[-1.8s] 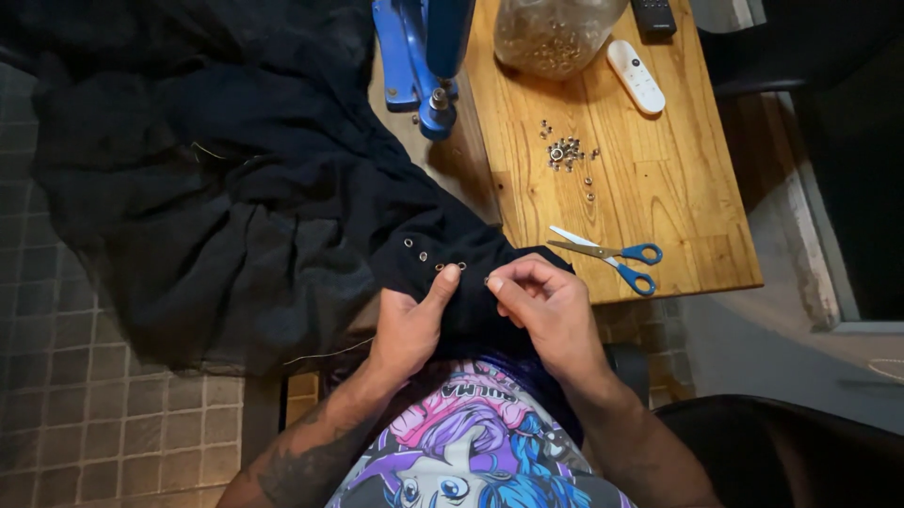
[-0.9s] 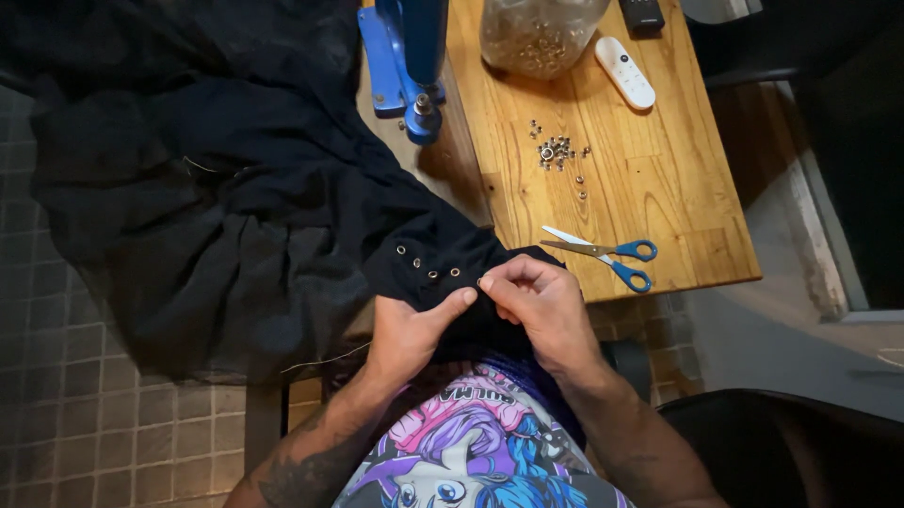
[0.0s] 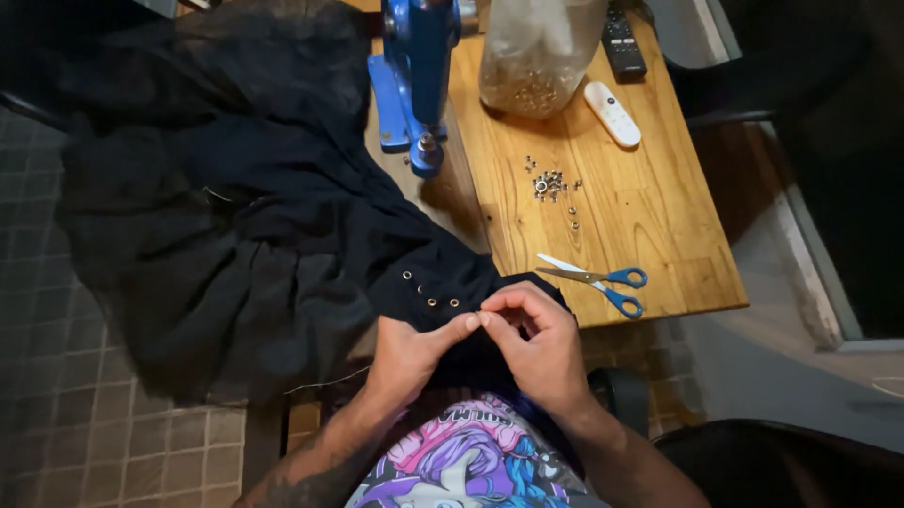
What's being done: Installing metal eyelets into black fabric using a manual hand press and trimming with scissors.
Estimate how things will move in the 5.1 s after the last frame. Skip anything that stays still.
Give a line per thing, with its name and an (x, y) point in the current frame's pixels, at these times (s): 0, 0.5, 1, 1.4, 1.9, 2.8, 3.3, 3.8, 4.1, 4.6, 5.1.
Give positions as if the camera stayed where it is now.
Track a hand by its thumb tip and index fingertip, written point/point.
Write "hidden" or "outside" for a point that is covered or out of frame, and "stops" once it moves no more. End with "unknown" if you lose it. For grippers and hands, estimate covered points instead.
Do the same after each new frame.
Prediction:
black dress with tulle skirt: (275, 226) (276, 230) (275, 230) (277, 226) (273, 228) (253, 220) stops
left hand: (475, 312)/(460, 284) (472, 306)/(449, 284) (439, 316)/(452, 286) (438, 325)/(439, 336) (425, 320)/(443, 327) (436, 265)/(440, 215) (414, 165)/(401, 144) (402, 142)/(399, 138) (402, 141)/(401, 138) (404, 139)/(403, 133) (410, 120)/(403, 134)
right hand: (483, 313)/(484, 308) (477, 325)/(478, 312) (430, 377)/(484, 290) (480, 340)/(492, 272) (501, 316)/(482, 272) (481, 243)/(455, 219) (437, 152)/(434, 133) (426, 151)/(436, 133) (422, 145)/(434, 126) (423, 146)/(432, 128) (414, 152)/(426, 138)

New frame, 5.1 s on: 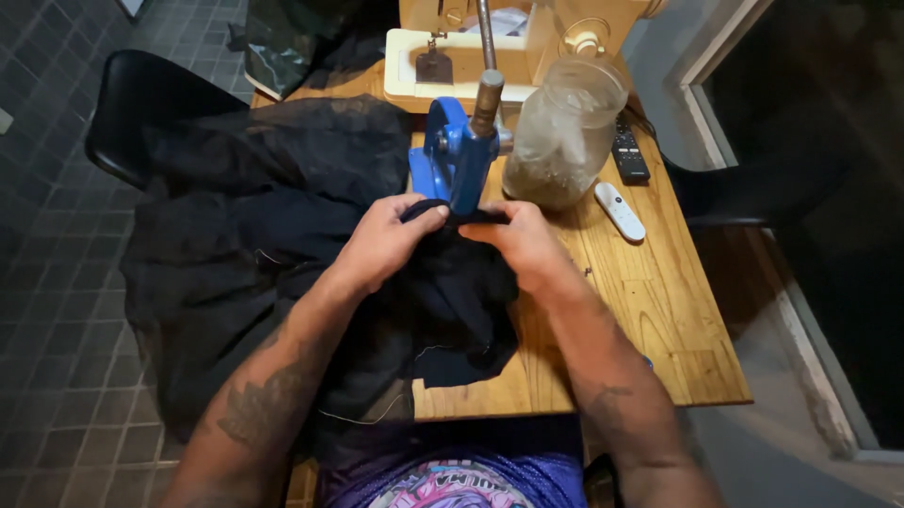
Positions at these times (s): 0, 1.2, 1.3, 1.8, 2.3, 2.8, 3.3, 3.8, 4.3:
black dress with tulle skirt: (301, 275) (299, 271) (299, 272) (302, 271) (303, 264) (293, 268) (292, 269) (305, 275) (295, 240)
metal lever of the blue hand press: (484, 28) (484, 28) (484, 28) (484, 28) (484, 28) outside outside (543, 17) (613, 52)
left hand: (447, 207)/(439, 218) (439, 194)/(436, 201) (437, 191)/(429, 188) (456, 226)/(455, 211) (458, 224)/(456, 213) (458, 224)/(453, 216) (458, 224)/(450, 219) (462, 232)/(454, 217) (464, 241)/(455, 222)
right hand: (447, 233)/(458, 222) (447, 225)/(457, 220) (445, 223)/(458, 219) (456, 227)/(462, 218) (530, 103)/(529, 101) outside outside outside outside

